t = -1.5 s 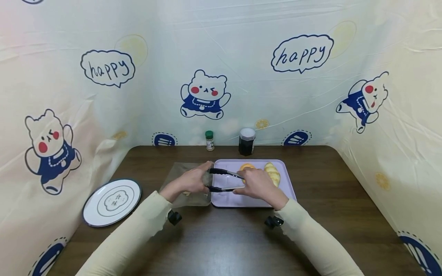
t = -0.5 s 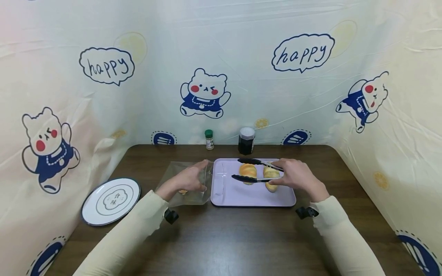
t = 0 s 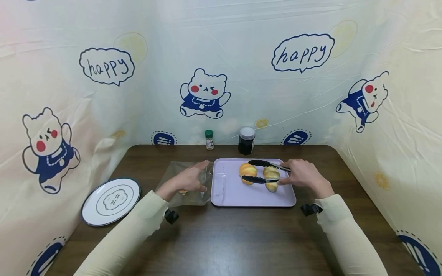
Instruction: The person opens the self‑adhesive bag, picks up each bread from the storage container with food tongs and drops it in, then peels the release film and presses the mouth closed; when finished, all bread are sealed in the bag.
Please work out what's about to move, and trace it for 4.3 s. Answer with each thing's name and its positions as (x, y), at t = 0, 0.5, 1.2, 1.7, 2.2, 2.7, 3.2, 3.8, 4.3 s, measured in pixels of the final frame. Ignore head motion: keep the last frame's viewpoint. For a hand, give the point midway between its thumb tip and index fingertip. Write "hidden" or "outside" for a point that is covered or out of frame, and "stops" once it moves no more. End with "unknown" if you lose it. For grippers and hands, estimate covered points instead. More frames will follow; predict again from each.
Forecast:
black-tipped metal food tongs: (272, 173) (274, 175) (272, 173) (263, 176) (258, 179) (247, 179) (238, 176) (231, 181) (229, 180)
orange croissant: (248, 173) (248, 175) (243, 173) (230, 177) (225, 182) (216, 182) (211, 178) (206, 183) (203, 183)
right hand: (274, 174) (276, 176) (274, 176) (264, 177) (261, 179) (248, 179) (239, 177) (231, 180) (230, 182)

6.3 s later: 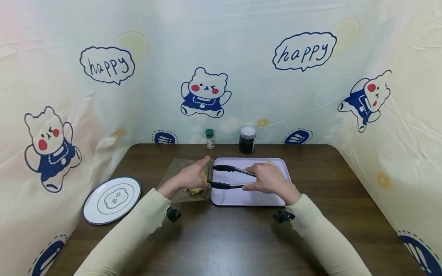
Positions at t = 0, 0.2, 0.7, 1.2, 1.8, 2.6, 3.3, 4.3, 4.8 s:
black-tipped metal food tongs: (238, 178) (247, 175) (279, 171) (289, 174) (292, 178) (287, 176) (293, 181) (270, 181) (255, 181)
long pale yellow ridged bread: (273, 173) (273, 173) (273, 173) (270, 177) (270, 179) (262, 174) (262, 174) (233, 176) (220, 177)
right hand: (238, 180) (248, 178) (279, 175) (289, 183) (294, 185) (290, 180) (294, 186) (272, 183) (256, 183)

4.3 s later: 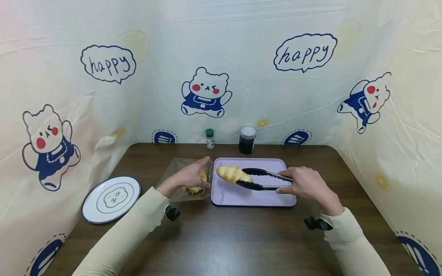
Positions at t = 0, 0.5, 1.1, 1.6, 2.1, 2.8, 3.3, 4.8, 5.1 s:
black-tipped metal food tongs: (271, 181) (256, 181) (246, 182) (244, 182) (241, 184) (248, 190) (249, 184) (240, 181) (239, 181)
long pale yellow ridged bread: (234, 176) (221, 176) (214, 177) (213, 177) (211, 178) (212, 178) (212, 174) (204, 171) (203, 171)
right hand: (272, 183) (256, 183) (245, 184) (243, 186) (241, 188) (247, 192) (250, 188) (240, 185) (239, 186)

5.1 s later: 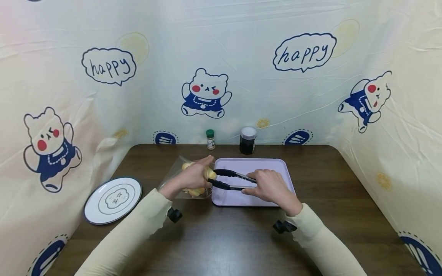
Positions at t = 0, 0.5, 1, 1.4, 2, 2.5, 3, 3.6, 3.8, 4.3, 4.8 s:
black-tipped metal food tongs: (239, 182) (246, 182) (264, 173) (289, 164) (311, 167) (313, 175) (313, 178) stops
clear self-adhesive plastic bag: (190, 179) (190, 179) (190, 179) (191, 179) (191, 179) (191, 178) (191, 178) (192, 176) (193, 175) (200, 170) (206, 166)
orange croissant: (197, 190) (197, 190) (197, 190) (197, 190) (197, 190) (197, 190) (197, 190) (194, 184) (195, 182) (203, 174) (210, 170)
long pale yellow ridged bread: (204, 172) (205, 171) (205, 171) (205, 171) (205, 171) (205, 171) (205, 171) (200, 166) (198, 164) (197, 159) (202, 155)
left hand: (206, 172) (203, 169) (201, 169) (202, 169) (202, 169) (202, 169) (202, 169) (195, 162) (194, 159) (192, 151) (198, 146)
right hand: (239, 186) (247, 185) (266, 177) (288, 171) (309, 173) (310, 181) (309, 189) (303, 170) (296, 168) (273, 169) (237, 184)

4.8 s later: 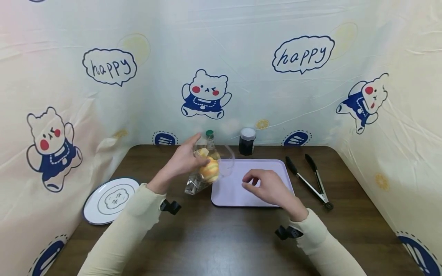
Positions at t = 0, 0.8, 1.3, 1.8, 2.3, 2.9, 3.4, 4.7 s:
clear self-adhesive plastic bag: (207, 166) (214, 166) (215, 166) (222, 164) (229, 166) (239, 167) (242, 166) (222, 162)
orange croissant: (210, 169) (217, 170) (219, 169) (227, 166) (235, 163) (246, 163) (249, 161) (232, 160)
long pale yellow ridged bread: (202, 155) (211, 155) (213, 155) (213, 159) (219, 164) (235, 175) (241, 175) (221, 169)
left hand: (198, 146) (208, 148) (209, 146) (208, 143) (206, 144) (199, 152) (207, 164) (198, 138)
right hand: (237, 184) (216, 174) (217, 176) (228, 163) (238, 150) (246, 145) (251, 142) (250, 157)

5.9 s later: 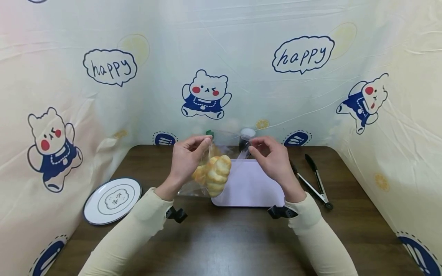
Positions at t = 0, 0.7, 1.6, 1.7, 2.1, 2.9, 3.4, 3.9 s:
clear self-adhesive plastic bag: (214, 168) (212, 175) (213, 179) stops
orange croissant: (202, 175) (201, 180) (204, 181) (204, 181) (202, 185) stops
long pale yellow ridged bread: (218, 176) (223, 180) (222, 185) stops
left hand: (204, 140) (209, 142) (213, 149) stops
right hand: (243, 146) (214, 142) (213, 146) (213, 147) (215, 148) (214, 148) (216, 148) (219, 145)

